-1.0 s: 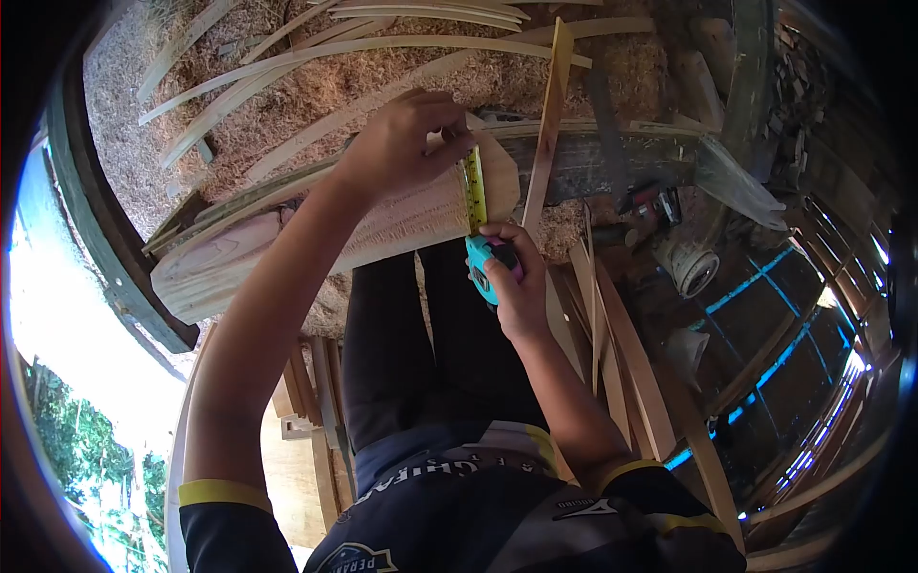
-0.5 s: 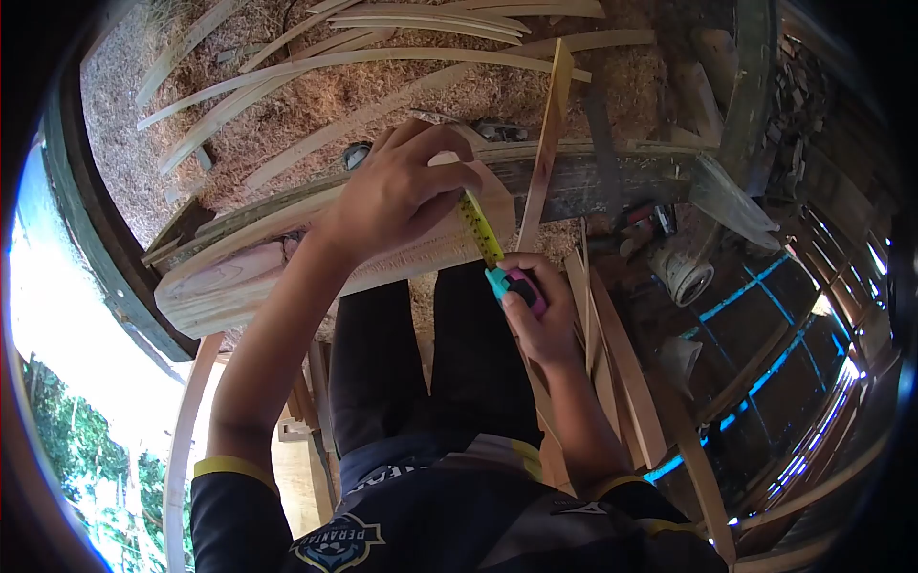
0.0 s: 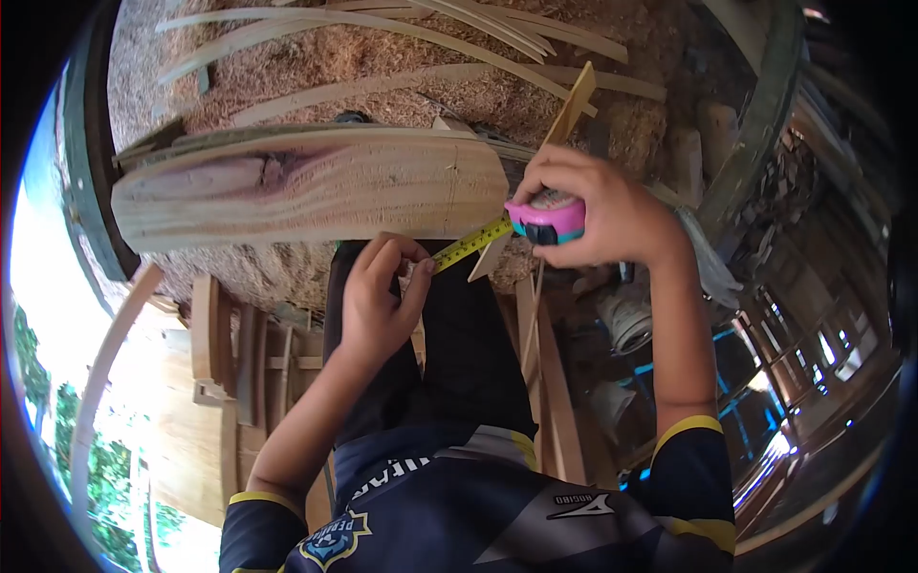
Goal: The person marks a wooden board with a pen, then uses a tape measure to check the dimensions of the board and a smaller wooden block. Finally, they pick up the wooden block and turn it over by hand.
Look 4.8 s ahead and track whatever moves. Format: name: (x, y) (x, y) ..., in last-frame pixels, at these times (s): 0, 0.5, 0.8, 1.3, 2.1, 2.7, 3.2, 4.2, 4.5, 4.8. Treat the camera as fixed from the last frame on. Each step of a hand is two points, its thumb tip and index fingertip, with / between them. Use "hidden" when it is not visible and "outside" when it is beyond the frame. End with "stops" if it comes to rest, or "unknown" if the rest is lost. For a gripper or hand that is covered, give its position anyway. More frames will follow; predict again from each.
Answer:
pink and teal tape measure: (546, 221) (543, 154) (542, 137) (540, 139) (511, 132) (486, 120) (474, 122) (473, 122) (477, 121) (497, 193)
left hand: (430, 265)/(425, 264) (446, 247)/(441, 247) (446, 243)/(441, 241) (445, 244)/(442, 242) (434, 242)/(425, 246) (423, 242)/(414, 250) (426, 240)/(420, 242) (433, 226)/(447, 228) (439, 219)/(450, 220) (427, 262)/(435, 260)
right hand: (547, 246)/(532, 207) (504, 207)/(474, 182) (502, 199)/(469, 177) (503, 213)/(463, 187) (483, 208)/(442, 189) (469, 198)/(432, 181) (470, 208)/(441, 189) (449, 188)/(441, 176) (456, 185)/(445, 176) (482, 221)/(459, 219)

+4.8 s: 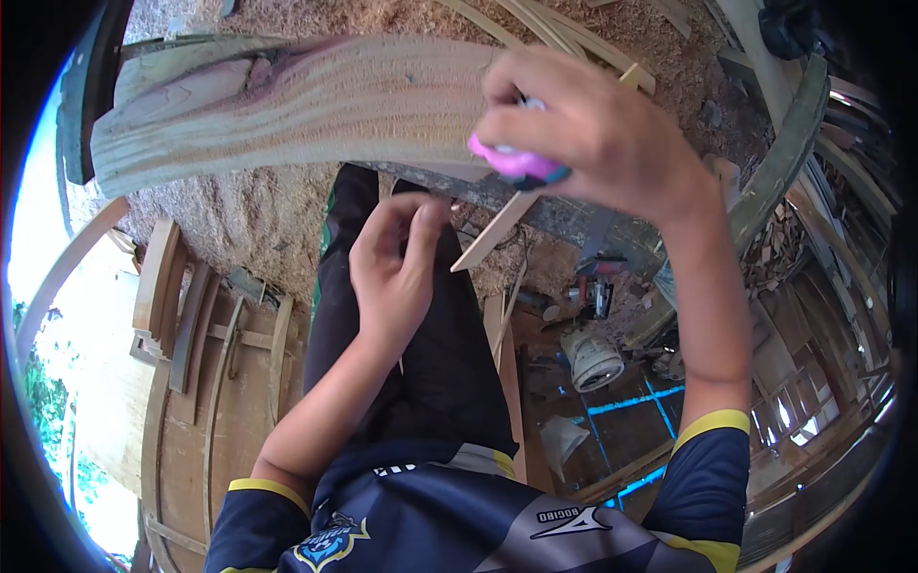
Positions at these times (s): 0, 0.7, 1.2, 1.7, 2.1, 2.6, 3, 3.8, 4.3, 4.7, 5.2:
pink and teal tape measure: (521, 160) (539, 217) (545, 213) (558, 220) stops
thick wooden block with chamfered corners: (308, 107) (331, 108) (320, 114) (261, 118) (181, 147) (237, 278) (302, 375) (264, 401) (267, 390) (270, 394) (279, 394)
left hand: (430, 205)/(438, 210) (423, 157)/(474, 47) (369, 221)/(426, 57) (131, 162)/(76, 105) (101, 179)/(73, 117) (173, 309)/(197, 225) (296, 431)/(329, 427) (281, 412)/(294, 413) (275, 394)/(281, 393) (278, 396)/(283, 392) (313, 344)/(317, 335)
right hand: (524, 157)/(506, 133) (586, 219)/(587, 221) (572, 219)/(605, 209) (250, 164)/(194, 78) (213, 215)/(161, 134) (256, 325)/(282, 320) (280, 340)/(316, 366) (260, 373)/(265, 379) (260, 368)/(265, 373) (265, 369)/(266, 381) (271, 357)/(278, 362)

